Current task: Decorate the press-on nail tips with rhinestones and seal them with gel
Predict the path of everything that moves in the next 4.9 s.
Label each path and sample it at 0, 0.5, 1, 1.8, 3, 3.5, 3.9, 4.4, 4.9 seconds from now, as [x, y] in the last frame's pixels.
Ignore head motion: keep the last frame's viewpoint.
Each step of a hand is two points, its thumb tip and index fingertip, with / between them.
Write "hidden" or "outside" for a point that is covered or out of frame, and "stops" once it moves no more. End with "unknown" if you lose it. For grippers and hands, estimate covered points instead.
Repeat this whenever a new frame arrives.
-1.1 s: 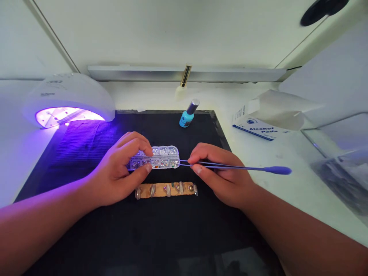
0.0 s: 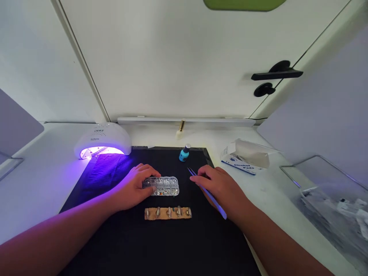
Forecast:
blue tweezers: [208, 193] [199, 198] stops
small white wipe: [151, 146] hidden hidden [190, 218] [191, 221] [192, 222] [189, 216] [180, 214] [178, 218]
left hand: [152, 187]/[160, 179] [150, 159]/[152, 152] [153, 147]/[152, 141] [186, 216]/[186, 219] [186, 216]/[181, 220] [186, 217]/[182, 220] [186, 212]/[180, 214] [175, 206]/[175, 213] [176, 213]/[176, 218]
right hand: [200, 180]/[189, 177] [201, 182]/[188, 182] [208, 186]/[194, 177] [178, 263]/[179, 217] [176, 256]/[179, 217] [176, 258]/[178, 217] [176, 257]/[178, 214] [179, 272]/[181, 229] [161, 262]/[169, 218]

